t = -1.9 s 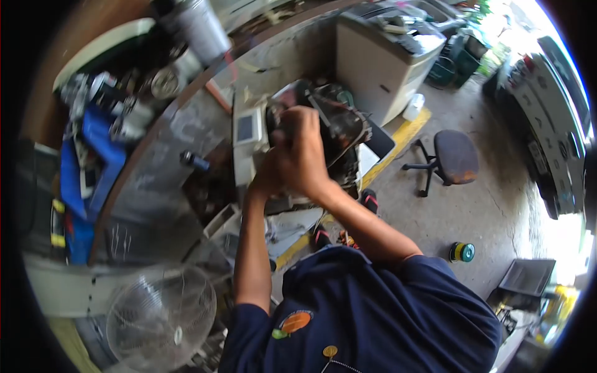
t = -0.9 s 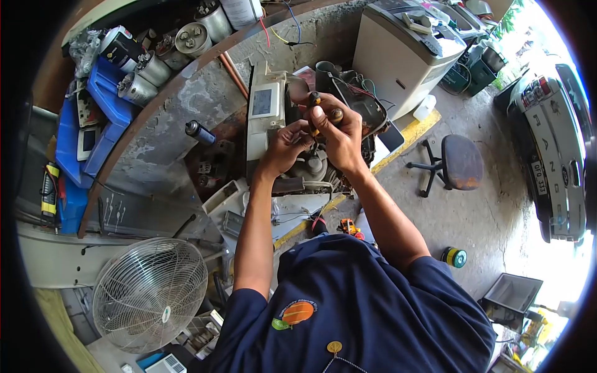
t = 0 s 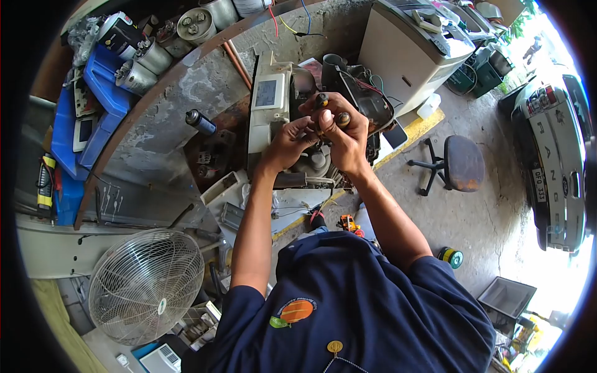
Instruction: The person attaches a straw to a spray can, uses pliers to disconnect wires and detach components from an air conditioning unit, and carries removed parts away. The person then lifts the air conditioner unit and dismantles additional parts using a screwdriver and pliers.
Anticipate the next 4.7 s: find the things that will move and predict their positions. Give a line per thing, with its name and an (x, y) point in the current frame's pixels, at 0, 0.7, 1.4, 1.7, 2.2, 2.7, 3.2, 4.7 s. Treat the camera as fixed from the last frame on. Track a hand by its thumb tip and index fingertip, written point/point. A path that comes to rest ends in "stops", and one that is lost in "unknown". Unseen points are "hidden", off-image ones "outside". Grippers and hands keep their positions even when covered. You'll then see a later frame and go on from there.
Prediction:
yellow and black pliers: (328, 117) (316, 115) (335, 124) (337, 125) (332, 125) (317, 122) (336, 124) (330, 121)
left hand: (319, 136)/(322, 130) (314, 140)/(317, 135) (318, 141)/(324, 138) (320, 141)/(322, 145) (318, 141)/(319, 145) (318, 138)/(322, 141) (318, 142)/(325, 141) (317, 139)/(324, 136)
right hand: (320, 114)/(318, 121) (313, 106)/(314, 129) (327, 113)/(320, 120) (330, 113)/(327, 126) (324, 114)/(322, 126) (324, 111)/(307, 130) (330, 111)/(317, 118) (324, 106)/(314, 110)

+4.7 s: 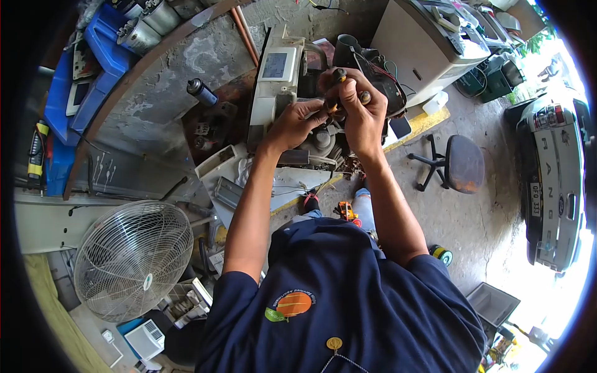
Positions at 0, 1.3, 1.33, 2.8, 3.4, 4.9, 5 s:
yellow and black pliers: (345, 97) (439, 187) (438, 188) (451, 166) (384, 83) (341, 91) (338, 96)
left hand: (325, 117)/(333, 114) (325, 130)/(321, 128) (326, 130)/(322, 129) (330, 126)/(325, 130) (338, 123)/(333, 114) (321, 122)/(318, 115) (319, 122)/(316, 115)
right hand: (342, 80)/(328, 83) (434, 184)/(433, 195) (433, 186)/(432, 196) (449, 157)/(447, 166) (378, 85)/(377, 87) (329, 87)/(324, 90) (326, 79)/(316, 84)

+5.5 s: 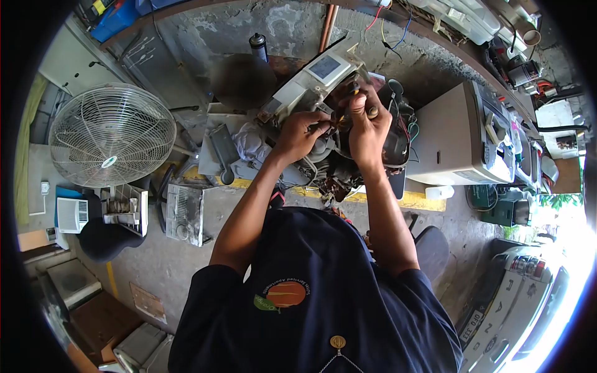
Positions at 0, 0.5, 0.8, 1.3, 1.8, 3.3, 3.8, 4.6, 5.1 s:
yellow and black pliers: (356, 109) (353, 117) (347, 107) (355, 118) (357, 121) (357, 123) (333, 108) (438, 204) (398, 227)
left hand: (327, 128)/(328, 123) (326, 130)/(328, 124) (325, 131)/(327, 124) (327, 131)/(331, 127) (331, 131)/(334, 128) (332, 131)/(336, 127) (319, 127)/(322, 124) (326, 140)/(321, 139) (325, 138)/(320, 134)
right hand: (351, 94)/(339, 97) (354, 100)/(344, 103) (358, 88)/(344, 108) (355, 106)/(347, 101) (361, 108)/(353, 106) (368, 111)/(356, 108) (343, 90)/(344, 113) (453, 201)/(438, 211) (397, 220)/(394, 229)

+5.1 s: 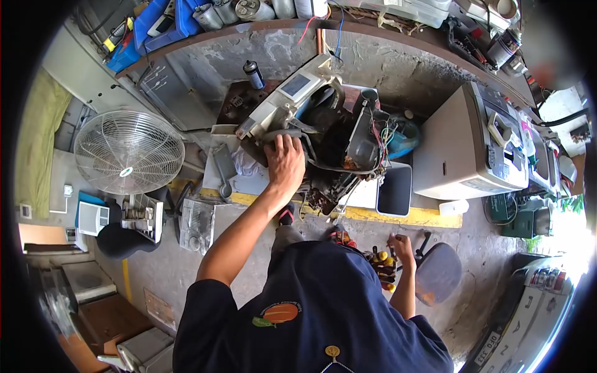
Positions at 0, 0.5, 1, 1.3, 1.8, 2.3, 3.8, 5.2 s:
yellow and black pliers: (393, 242) (393, 262) (392, 263) (396, 253) (396, 269) (397, 265) hidden hidden
left hand: (298, 151)/(292, 147) (292, 151)/(291, 144) (296, 148)/(290, 146) (296, 143)/(290, 140) (299, 141)/(292, 141) (302, 141)/(297, 141) (299, 133)/(297, 132) (302, 149)/(298, 151)
right hand: (392, 235)/(389, 244) (392, 252)/(389, 262) (390, 256)/(388, 267) (392, 256)/(390, 267) (395, 262)/(392, 272) (394, 260)/(391, 269) (387, 299)/(387, 290) (380, 275)/(382, 277)

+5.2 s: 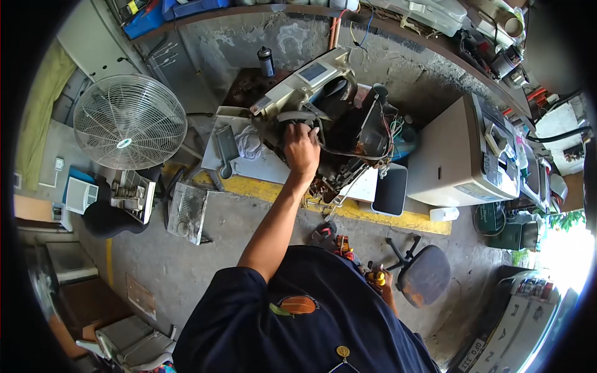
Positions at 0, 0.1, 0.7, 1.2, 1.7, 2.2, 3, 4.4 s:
yellow and black pliers: hidden hidden (383, 261) (385, 270) (384, 271) (384, 273) (384, 280) (343, 260)
small metal nut: hidden hidden hidden hidden hidden (296, 144) (253, 173) hidden
left hand: (313, 132)/(309, 133) (314, 130)/(309, 132) (314, 130)/(310, 132) (313, 133)/(309, 133) (309, 129)/(305, 130) (286, 147)/(298, 146) (256, 173)/(254, 169) (302, 143)/(312, 122)
right hand: (373, 271)/(374, 273) (381, 265)/(380, 270) (381, 258)/(378, 269) (385, 265)/(380, 276) (383, 268)/(381, 276) (380, 270)/(381, 275) (374, 283)/(378, 282) (343, 257)/(337, 267)

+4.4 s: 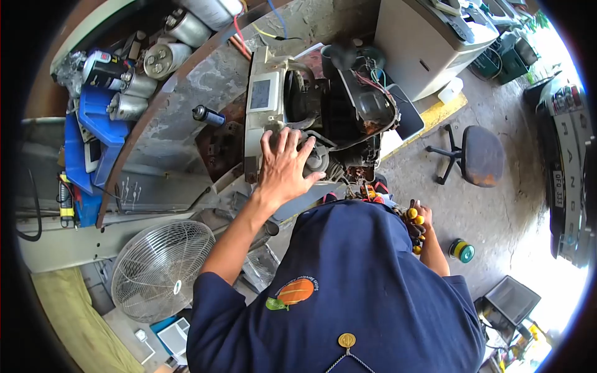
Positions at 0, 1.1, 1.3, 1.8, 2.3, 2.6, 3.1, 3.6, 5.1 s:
yellow and black pliers: (415, 205) hidden hidden hidden hidden hidden hidden (426, 192) (431, 204)
dark plastic compressor terminal cover: (312, 156) (312, 156) (314, 155) (319, 154) (326, 144) (287, 145) (232, 222) (255, 184) (259, 181)
left hand: (318, 169)/(308, 144) (313, 164)/(309, 139) (309, 163)/(311, 140) (311, 160)/(324, 157) (325, 150)/(340, 138) (282, 146)/(285, 128) (234, 221)/(229, 213) (257, 188)/(248, 185) (226, 189)/(231, 188)
right hand: (413, 203)/(414, 214) (424, 214)/(422, 224) (424, 213)/(422, 222) (422, 216)/(421, 225) (418, 221)/(419, 228) (419, 218)/(422, 223) (425, 205)/(430, 206) (420, 198)/(427, 198) (425, 199)/(426, 208)

